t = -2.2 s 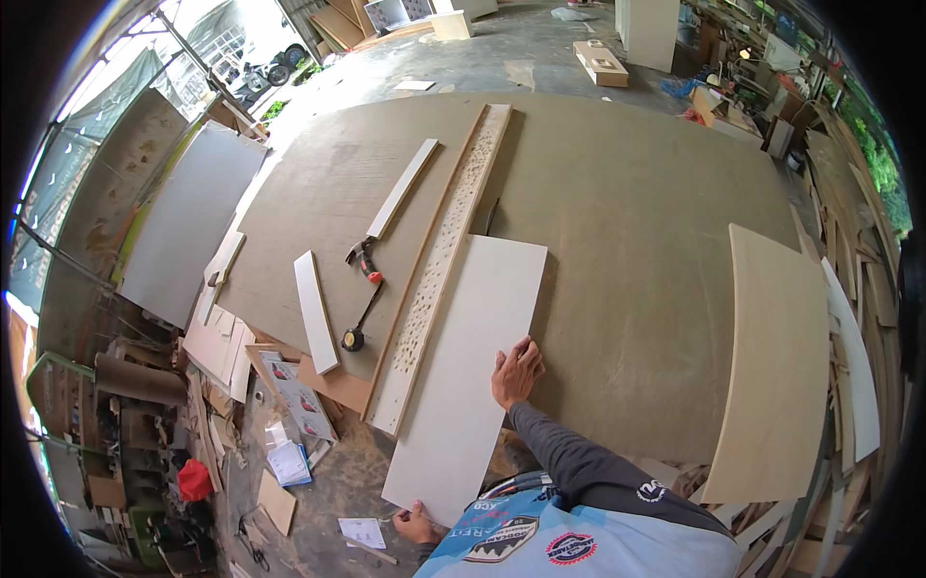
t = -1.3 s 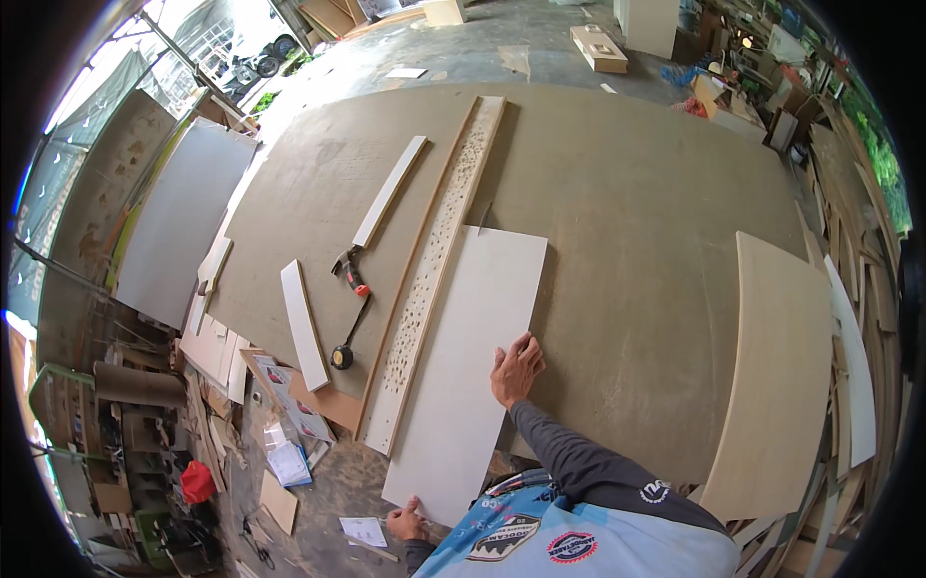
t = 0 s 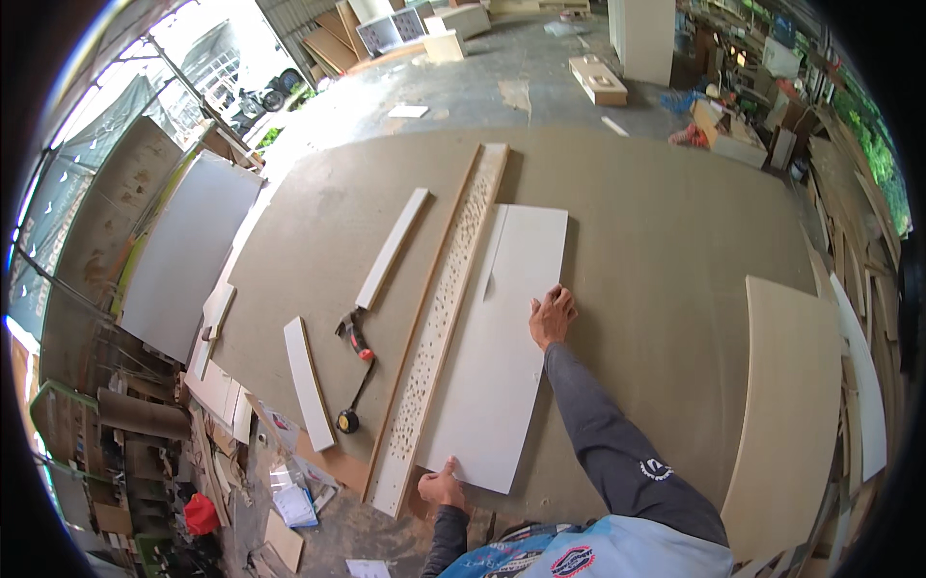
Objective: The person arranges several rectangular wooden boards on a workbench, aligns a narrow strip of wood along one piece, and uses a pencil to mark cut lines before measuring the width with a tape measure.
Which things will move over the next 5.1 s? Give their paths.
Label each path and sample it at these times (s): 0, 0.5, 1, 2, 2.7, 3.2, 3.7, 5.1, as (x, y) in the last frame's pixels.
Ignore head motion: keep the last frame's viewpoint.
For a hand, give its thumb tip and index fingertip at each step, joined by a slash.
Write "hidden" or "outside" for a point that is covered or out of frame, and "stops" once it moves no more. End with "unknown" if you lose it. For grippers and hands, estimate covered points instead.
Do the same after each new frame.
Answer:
wide white board: (499, 341) (495, 336) (499, 334) (522, 258) (530, 232) (533, 218) (557, 197) (612, 284)
long narrow white strip: hidden hidden hidden hidden hidden hidden (506, 196) (419, 230)
left hand: (450, 459)/(442, 476) (452, 441)/(444, 456) (431, 460)/(441, 425) (447, 371)/(455, 337) (459, 336)/(466, 301) (463, 317)/(472, 284) (471, 291)/(477, 261) (412, 352)/(402, 343)
right hand: (533, 301)/(557, 288) (483, 465)/(506, 423) (483, 468)/(499, 436) (512, 382)/(526, 344) (521, 343)/(535, 306) (526, 325)/(538, 287) (564, 292)/(580, 262) (577, 408)/(648, 369)

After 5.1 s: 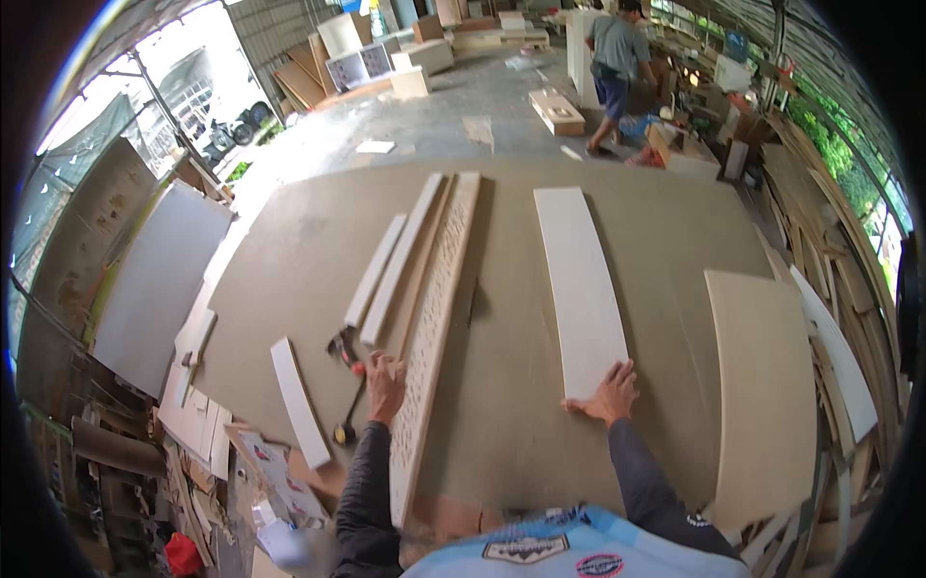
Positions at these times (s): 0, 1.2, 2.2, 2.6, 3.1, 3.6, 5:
wide white board: (583, 289) (488, 489) (441, 500) (449, 470) (455, 445) (456, 428) (464, 376)
left hand: (402, 365)/(391, 359) outside outside outside/(405, 577) (419, 555)/(421, 550) (424, 556)/(427, 552) (416, 515)/(419, 522)
right hand: (564, 405)/(625, 362) (538, 494)/(524, 507) (480, 453)/(492, 439) (482, 421)/(494, 410) (487, 396)/(500, 384) (492, 376)/(503, 366) (481, 401)/(498, 385)

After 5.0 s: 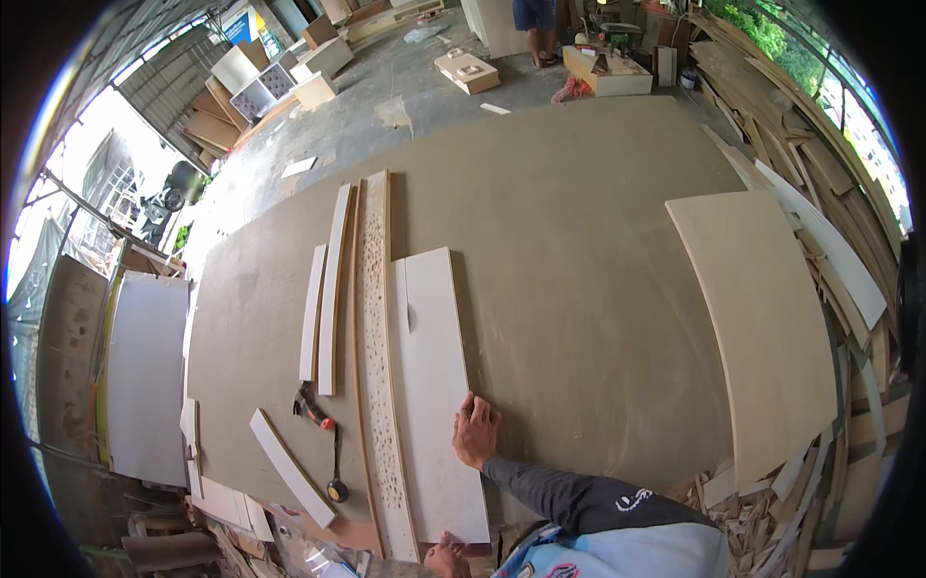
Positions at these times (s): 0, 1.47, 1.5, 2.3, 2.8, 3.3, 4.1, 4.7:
wide white board: (437, 390) (429, 301) (429, 296) (428, 285) (426, 261) (423, 237) (467, 198) (465, 196)
long narrow white strip: hidden hidden hidden hidden hidden hidden (402, 198) (359, 217)
left hand: (439, 535)/(445, 540) (426, 424)/(432, 429) (427, 419)/(432, 425) (405, 418)/(404, 393) (400, 383)/(401, 359) (399, 353)/(399, 331) (404, 273)/(394, 261) (331, 283)/(320, 279)
right hand: (458, 416)/(471, 394) (453, 393)/(466, 368) (453, 389)/(466, 363) (454, 405)/(457, 374) (448, 371)/(452, 338) (445, 339)/(449, 308) (513, 275)/(520, 245) (503, 278)/(518, 245)

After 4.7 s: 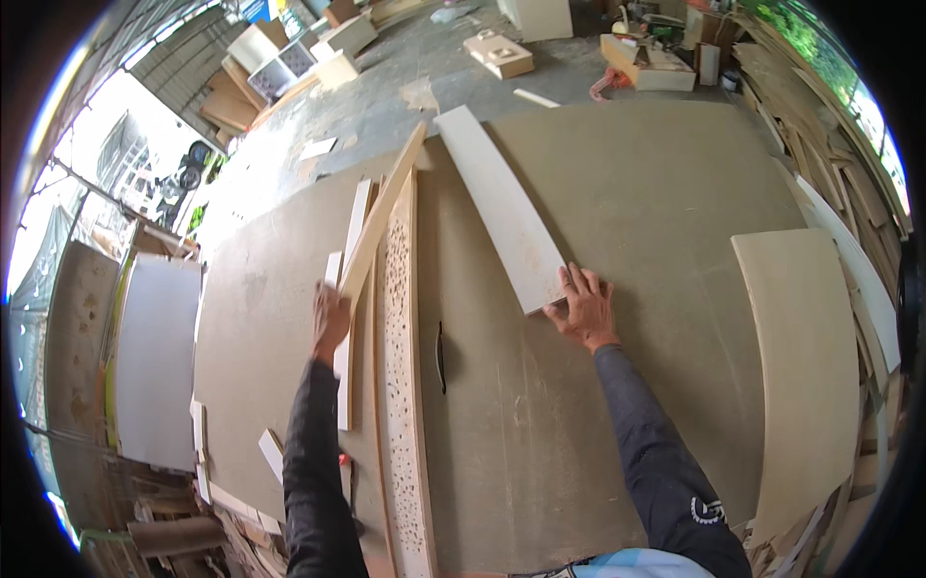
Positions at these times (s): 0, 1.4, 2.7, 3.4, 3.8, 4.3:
wide white board: (505, 207) (569, 397) (624, 422) (664, 422) stops
long narrow white strip: (376, 224) (349, 320) (349, 320) (349, 320) (349, 320) (352, 302)
large plywood panel with one white face: (803, 368) (803, 368) (790, 325) (801, 335) stops
left hand: (343, 300)/(331, 293) (454, 515)/(446, 506) (661, 533)/(622, 523) (570, 552)/(575, 553) (378, 525)/(372, 521) (363, 397)/(340, 387)
right hand: (544, 309)/(564, 270) (775, 512)/(779, 509) (799, 441)/(792, 445) (683, 499)/(682, 500) (578, 500)/(581, 495) (562, 495)/(567, 490)

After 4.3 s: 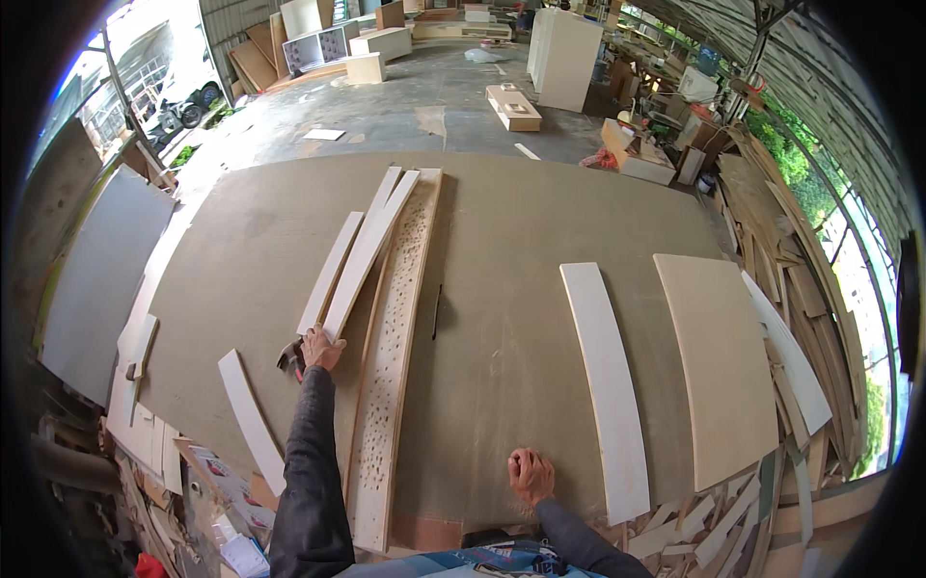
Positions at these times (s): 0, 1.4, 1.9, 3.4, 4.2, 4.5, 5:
long narrow white strip: (359, 238) (515, 373) (641, 443) (636, 459) (642, 451) (671, 417) (676, 405)
long narrow white strip: (368, 251) (518, 369) (635, 436) (631, 450) (633, 447) (659, 413) (670, 406)
large plywood panel with one white face: (721, 361) (721, 361) (686, 365) (728, 419) (689, 389) (679, 395) (679, 395)
left hand: (339, 344)/(319, 330) (467, 501)/(460, 498) (575, 544)/(570, 542) (583, 531)/(574, 528) (592, 539)/(579, 537) (633, 502)/(617, 501) (657, 491)/(633, 491)
right hand: (512, 461)/(516, 457) (659, 444)/(667, 437) (748, 438)/(742, 438) (709, 533)/(713, 522) (656, 511)/(652, 500) (645, 523)/(634, 504) (659, 476)/(656, 463)

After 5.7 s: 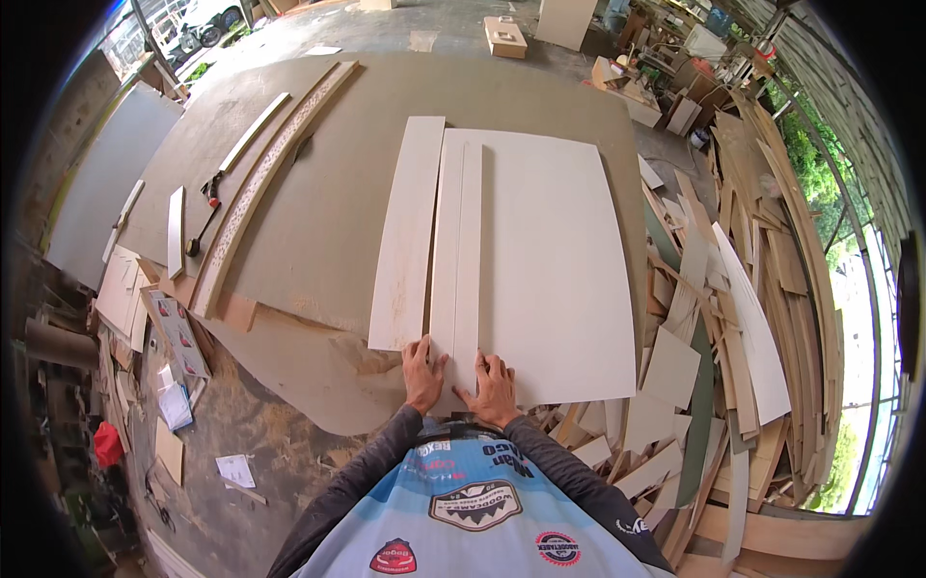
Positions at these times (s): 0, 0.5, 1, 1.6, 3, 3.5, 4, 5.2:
long narrow white strip: (469, 267) (472, 264) (470, 265) (469, 266) (469, 267) (468, 267) (472, 266) (525, 278)
long narrow white strip: (447, 266) (452, 264) (449, 265) (448, 266) (448, 267) (447, 266) (452, 266) (506, 278)
left hand: (444, 358)/(428, 337) (447, 348)/(437, 309) (451, 367)/(434, 319) (444, 379)/(428, 334) (451, 407)/(439, 350) (439, 416)/(447, 357) (442, 413)/(449, 358) (264, 220)/(263, 215)
right hand: (457, 392)/(478, 353) (459, 411)/(458, 357) (453, 411)/(454, 362) (452, 413)/(453, 367) (457, 413)/(452, 369) (467, 414)/(456, 371) (470, 414)/(461, 372) (516, 429)/(558, 415)

